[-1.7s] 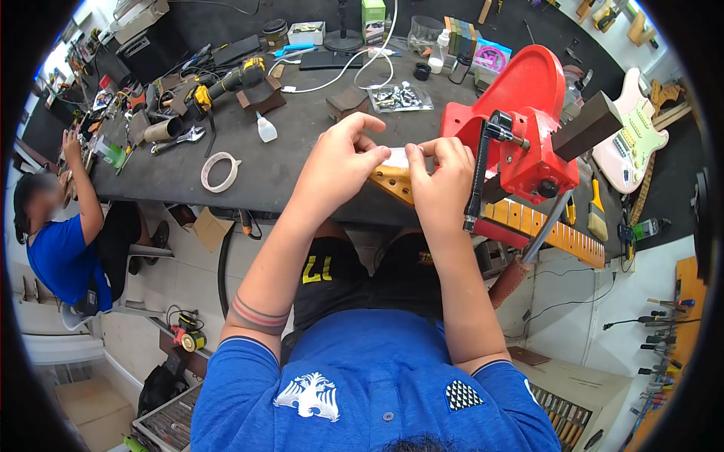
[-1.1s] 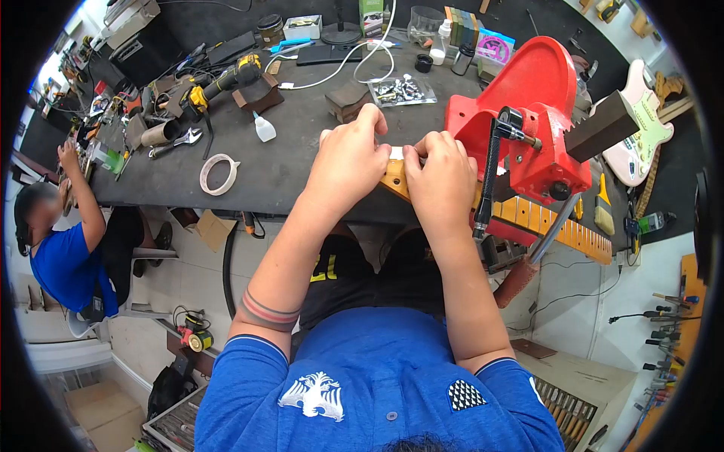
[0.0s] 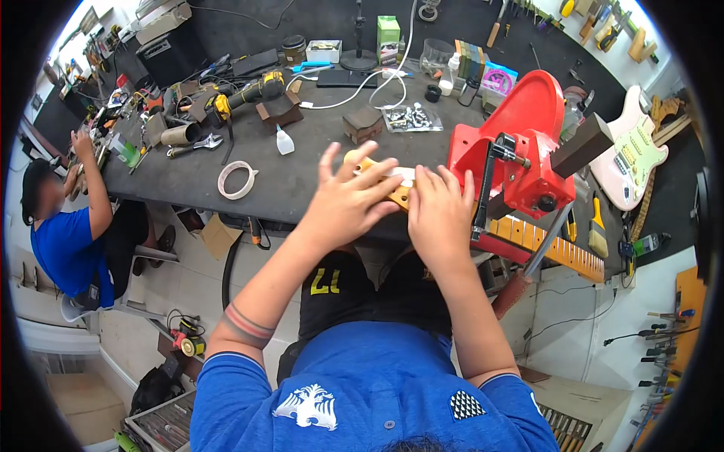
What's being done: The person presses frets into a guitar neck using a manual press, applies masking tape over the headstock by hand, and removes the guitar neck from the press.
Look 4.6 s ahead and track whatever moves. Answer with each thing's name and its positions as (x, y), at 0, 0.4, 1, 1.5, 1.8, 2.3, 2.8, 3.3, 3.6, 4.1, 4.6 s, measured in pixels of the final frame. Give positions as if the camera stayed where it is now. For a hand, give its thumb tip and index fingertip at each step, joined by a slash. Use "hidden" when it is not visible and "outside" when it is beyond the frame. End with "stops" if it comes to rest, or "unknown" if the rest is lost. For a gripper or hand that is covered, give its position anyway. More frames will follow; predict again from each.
roll of masking tape: (236, 180) (228, 183) (329, 231) (326, 245) (323, 246) (325, 251) (231, 176) stops
strip of white masking tape: hidden hidden hidden (360, 235) (365, 235) (369, 233) (344, 249) (371, 205) (402, 182) (408, 165) (407, 166)
left hand: (389, 209)/(394, 179) (253, 203)/(246, 194) (344, 269)/(337, 258) (347, 247)/(345, 225) (349, 241)/(347, 235) (342, 242)/(339, 241) (258, 186)/(257, 173) (337, 207)/(337, 195) (385, 191)/(381, 192) (398, 164)/(395, 149) (399, 168)/(389, 155)
right hand: (412, 191)/(420, 172) (351, 240)/(344, 225) (349, 257)/(355, 243) (368, 234)/(367, 234) (381, 227)/(380, 229) (351, 238)/(378, 229) (324, 256)/(349, 252) (379, 210)/(385, 215) (416, 190)/(417, 191) (424, 166)/(434, 174) (420, 173)/(430, 181)

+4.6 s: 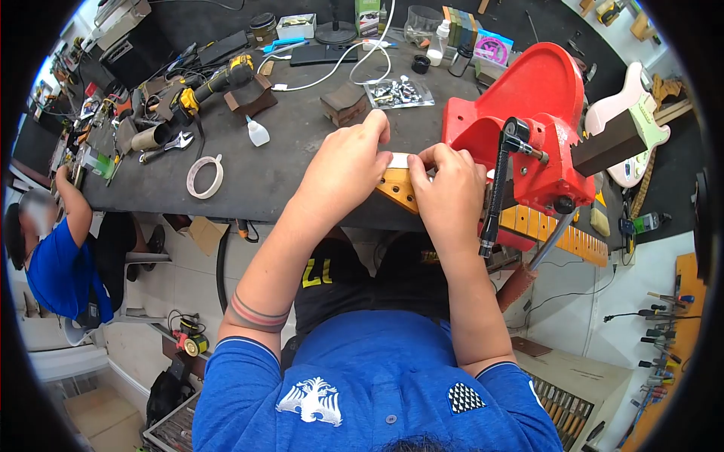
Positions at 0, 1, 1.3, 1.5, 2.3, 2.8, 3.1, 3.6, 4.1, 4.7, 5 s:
roll of masking tape: (205, 177) (205, 177) (205, 177) (205, 177) (205, 177) (259, 189) (302, 231) (311, 237) (304, 233) (207, 150) (201, 154)
strip of white masking tape: hidden hidden hidden hidden hidden hidden hidden (347, 240) (346, 251) (348, 233) (377, 194)
left hand: (388, 155)/(376, 141) (386, 202)/(390, 167) (375, 194)/(375, 164) (384, 196)/(380, 167) (272, 186)/(258, 168) (254, 219)/(249, 214) (306, 273)/(304, 264) (326, 251)/(325, 229) (318, 254)/(319, 246) (214, 167)/(206, 130) (350, 201)/(347, 199)
right hand: (413, 159)/(424, 168) (415, 189)/(415, 166) (413, 189)/(419, 165) (410, 184)/(417, 161) (332, 201)/(348, 160) (311, 249)/(312, 198) (330, 248)/(337, 229) (369, 236)/(374, 232) (326, 260)/(357, 246) (347, 230)/(362, 224) (392, 192)/(397, 189)

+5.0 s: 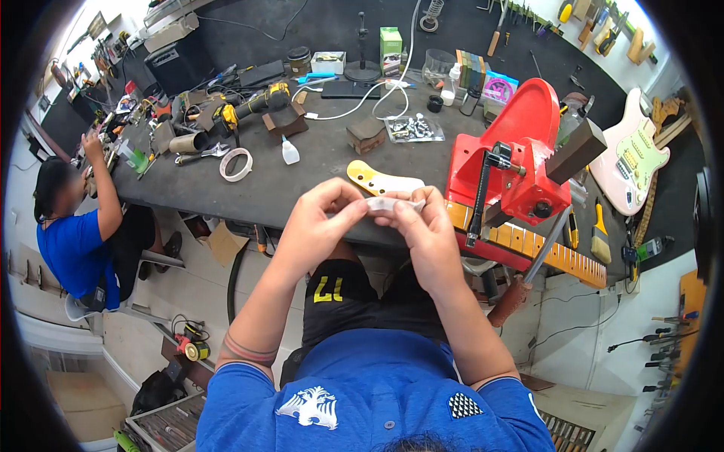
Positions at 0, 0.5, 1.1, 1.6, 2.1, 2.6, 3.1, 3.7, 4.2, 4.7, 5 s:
strip of white masking tape: (388, 205) (396, 176) (392, 182) (398, 184) (404, 187) stops
left hand: (366, 208)/(363, 207) (378, 164)/(368, 168) (373, 171)/(361, 173) (384, 190)/(385, 169) (374, 207)/(393, 184) (404, 212)/(414, 185) (370, 199)/(368, 196) (359, 305)/(365, 295) (357, 303)/(364, 294) stops
right hand: (400, 201)/(405, 200) (419, 171)/(429, 178) (412, 179)/(424, 185) (411, 194)/(414, 174) (406, 219)/(422, 188) (434, 316)/(429, 299) (439, 325)/(433, 309) (438, 325)/(428, 308) (436, 324)/(428, 309) stops

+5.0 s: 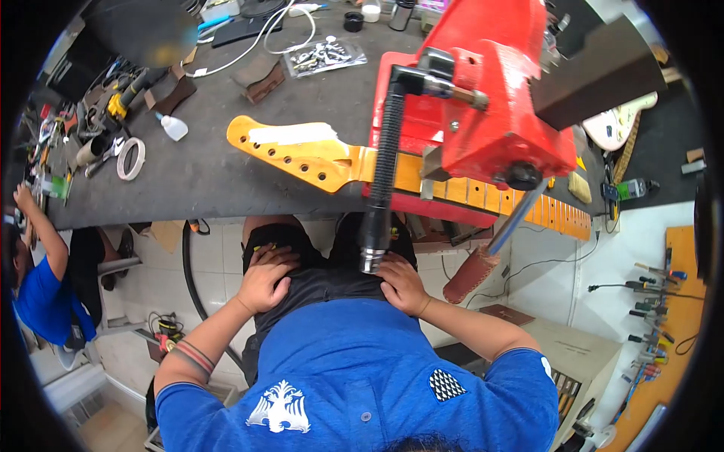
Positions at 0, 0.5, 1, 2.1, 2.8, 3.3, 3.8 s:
steel press lever with brown grip: (500, 240) (500, 240) (500, 240) (500, 240) (500, 240) (502, 233) (493, 225)
black ribbed ratchet handle: (385, 169) (385, 169) (385, 169) (385, 169) (385, 169) (273, 133) (265, 136)
left hand: (288, 281)/(295, 268) (283, 278)/(291, 265) (272, 272)/(282, 259) (272, 270)/(281, 257) (298, 278)/(308, 269) (409, 283)/(398, 188) (380, 271)/(373, 193)
right hand: (384, 286)/(370, 271) (375, 281)/(364, 268) (373, 279)/(361, 264) (374, 280)/(360, 265) (399, 273)/(402, 257) (488, 260)/(488, 231) (457, 249)/(470, 238)

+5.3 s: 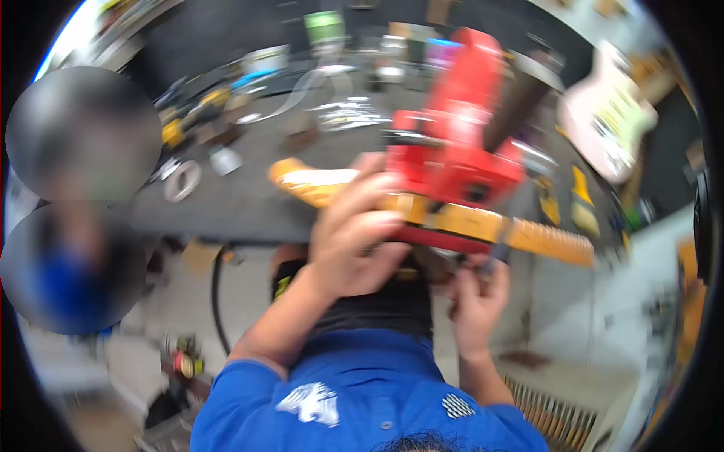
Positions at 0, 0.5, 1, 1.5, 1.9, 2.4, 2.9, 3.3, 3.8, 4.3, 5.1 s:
maple guitar neck: (441, 216) (441, 216) (441, 216) (441, 216) (441, 216) (441, 216) (447, 214) (447, 212) (463, 214) (456, 211) (439, 203)
steel press lever with brown grip: (496, 249) (499, 247) (499, 242) (502, 237) (504, 232) (510, 242) (519, 254) (513, 261) (572, 265) (530, 142) (541, 165)
black ribbed ratchet handle: (390, 153) (392, 177) (379, 186) (391, 191) (404, 122) (389, 138) (390, 150) stops
left hand: (403, 247)/(395, 215) (395, 241)/(379, 208) (375, 269)/(389, 212) (404, 232)/(410, 166) (405, 126)/(404, 126) (383, 104)/(391, 147) (376, 208)/(370, 170) (397, 245)/(397, 170) (389, 248)/(389, 183) (383, 244)/(392, 183) (358, 208)/(366, 185)
right hand: (460, 271)/(471, 259) (458, 270)/(472, 258) (460, 269)/(471, 259) (460, 267)/(471, 261) (460, 268)/(472, 263) (457, 273)/(469, 262) (462, 277)/(471, 264) (464, 280)/(473, 265) (585, 318)/(601, 248) (500, 111)/(491, 123) (488, 240)/(500, 207)

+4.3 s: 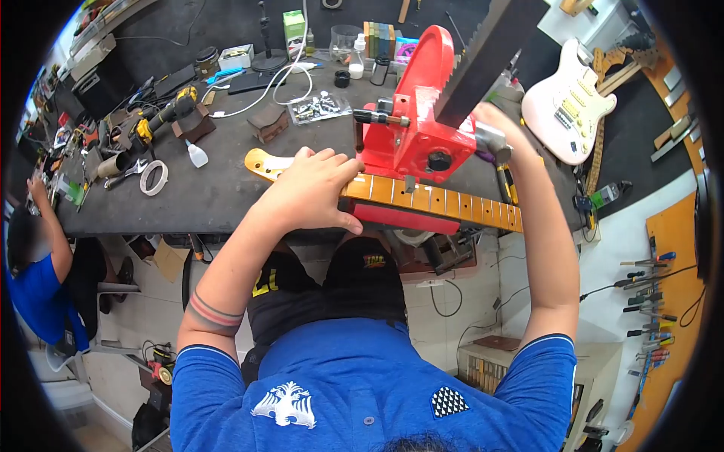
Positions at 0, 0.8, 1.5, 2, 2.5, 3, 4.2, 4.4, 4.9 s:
maple guitar neck: (421, 197) (405, 190) (362, 252) (339, 269) (342, 271) (341, 274) (343, 250) (358, 261) (350, 258)
steel press lever with brown grip: (489, 127) (498, 141) stops
left hand: (353, 226)/(359, 168) (327, 192)/(335, 170) (277, 275)/(279, 237) (245, 307)/(247, 256) (245, 308)/(249, 254) (244, 310)/(248, 256) (240, 271)/(231, 262) (256, 284)/(240, 292) (266, 286)/(221, 288)
right hand: (461, 100)/(452, 112) (453, 217)/(463, 187) (435, 292)/(456, 246) (427, 313)/(439, 261) (435, 313)/(442, 261) (433, 315)/(442, 260) (436, 291)/(450, 252) (440, 291)/(449, 253) (437, 290)/(441, 252)

